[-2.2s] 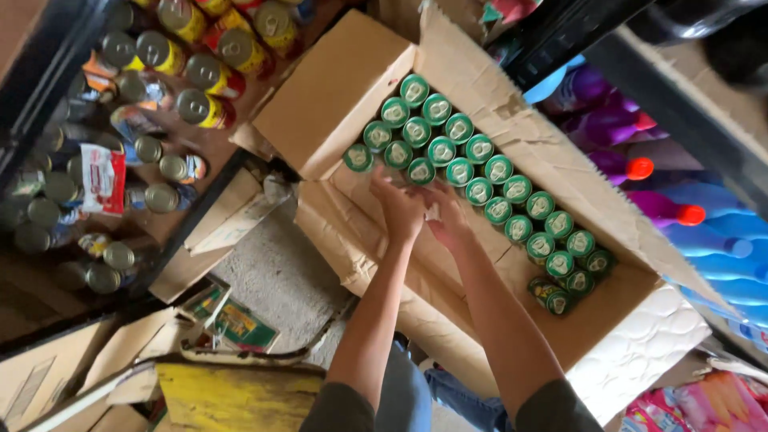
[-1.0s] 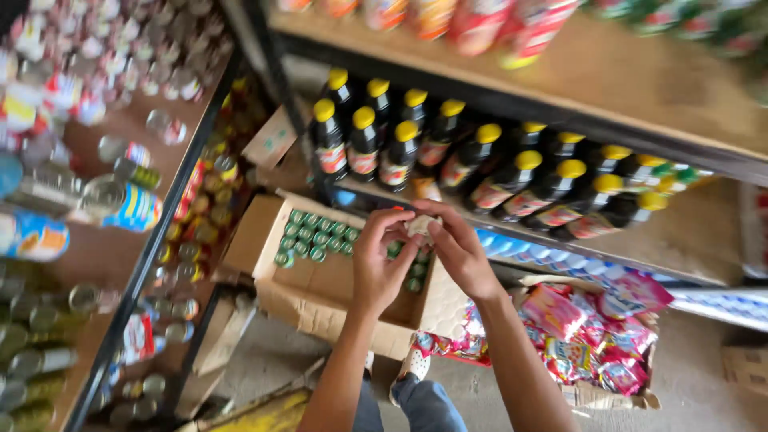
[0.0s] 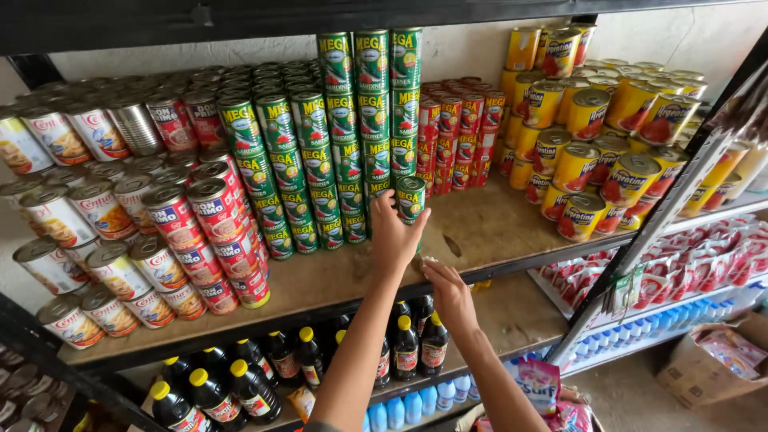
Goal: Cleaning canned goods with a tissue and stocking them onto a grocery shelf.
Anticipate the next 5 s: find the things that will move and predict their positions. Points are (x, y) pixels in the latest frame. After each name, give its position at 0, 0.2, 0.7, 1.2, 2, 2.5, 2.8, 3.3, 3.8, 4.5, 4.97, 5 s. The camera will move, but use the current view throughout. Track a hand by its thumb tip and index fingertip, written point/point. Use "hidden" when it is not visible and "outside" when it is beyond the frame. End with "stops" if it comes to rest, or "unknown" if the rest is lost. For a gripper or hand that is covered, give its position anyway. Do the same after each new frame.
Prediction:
green Mega sardine can: (410, 199) (411, 196) (393, 275) (319, 431) outside outside outside outside outside outside outside outside
crumpled white tissue: (427, 260) (427, 260) (428, 271) (388, 330) outside outside outside outside outside outside outside outside
left hand: (425, 210)/(391, 191) (423, 207)/(393, 190) (405, 276)/(381, 259) (331, 401)/(336, 378) outside/(311, 415) outside/(309, 430) outside/(321, 425) outside outside outside outside/(301, 431) outside
right hand: (433, 276)/(421, 267) (432, 278)/(420, 270) (439, 286)/(430, 277) outside/(330, 415) outside outside outside outside outside outside outside outside

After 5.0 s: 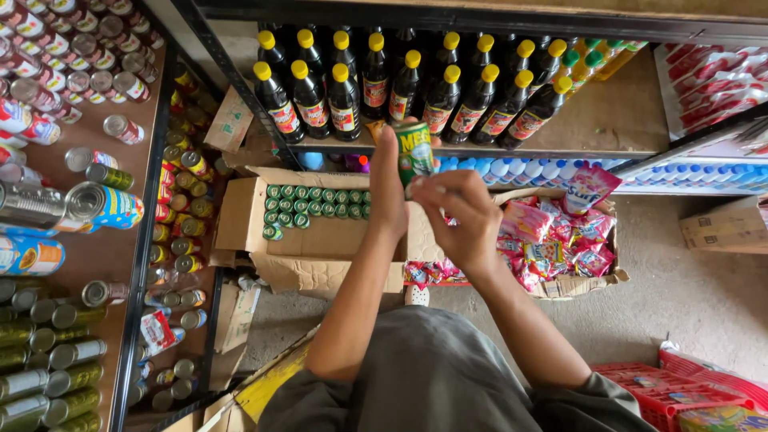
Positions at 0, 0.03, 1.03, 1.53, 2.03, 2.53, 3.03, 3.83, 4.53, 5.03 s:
green Mega sardine can: (414, 156) (414, 154) (428, 162) (428, 167) (422, 168) (418, 156) (409, 153) (421, 155) (437, 177) (429, 174)
crumpled white tissue: (416, 185) (416, 187) (431, 158) (439, 143) (425, 165) (424, 169) (415, 185) (422, 171) (442, 143) (427, 147)
left hand: (388, 134)/(425, 131) (386, 133)/(426, 136) (412, 132)/(430, 124) (410, 134)/(430, 123) (404, 135)/(425, 132) (413, 123)/(430, 119) (399, 127)/(414, 131) (407, 127)/(419, 116) (422, 142)/(444, 132) (410, 137)/(430, 126)
right hand: (418, 185)/(419, 187) (415, 190)/(416, 192) (428, 156)/(430, 156) (432, 139)/(432, 136) (428, 164)/(432, 163) (425, 173)/(425, 173) (416, 185)/(419, 181) (421, 173)/(421, 175) (445, 143)/(448, 143) (431, 150)/(431, 149)

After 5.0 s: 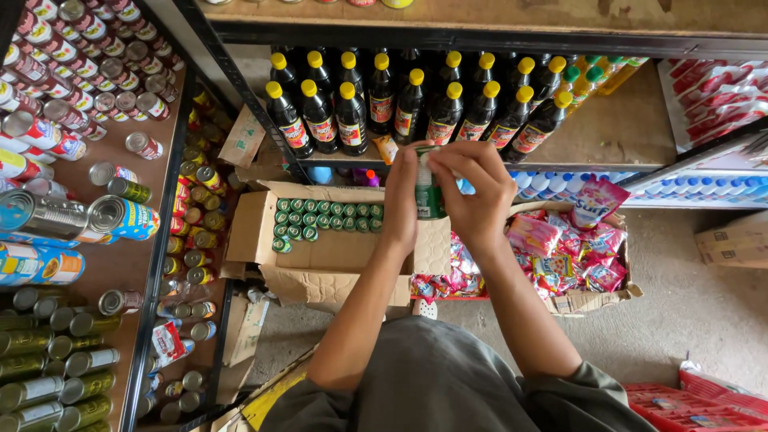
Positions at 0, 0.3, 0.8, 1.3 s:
green Mega sardine can: (430, 184) (415, 173) (417, 170) (423, 181)
crumpled white tissue: (426, 158) (413, 199) (411, 182) (425, 158)
left hand: (411, 149)/(431, 139) (398, 151)/(415, 146) (394, 146)/(411, 144) (410, 150)/(422, 137)
right hand: (429, 161)/(429, 160) (422, 191)/(418, 192) (420, 182)/(413, 182) (431, 162)/(428, 161)

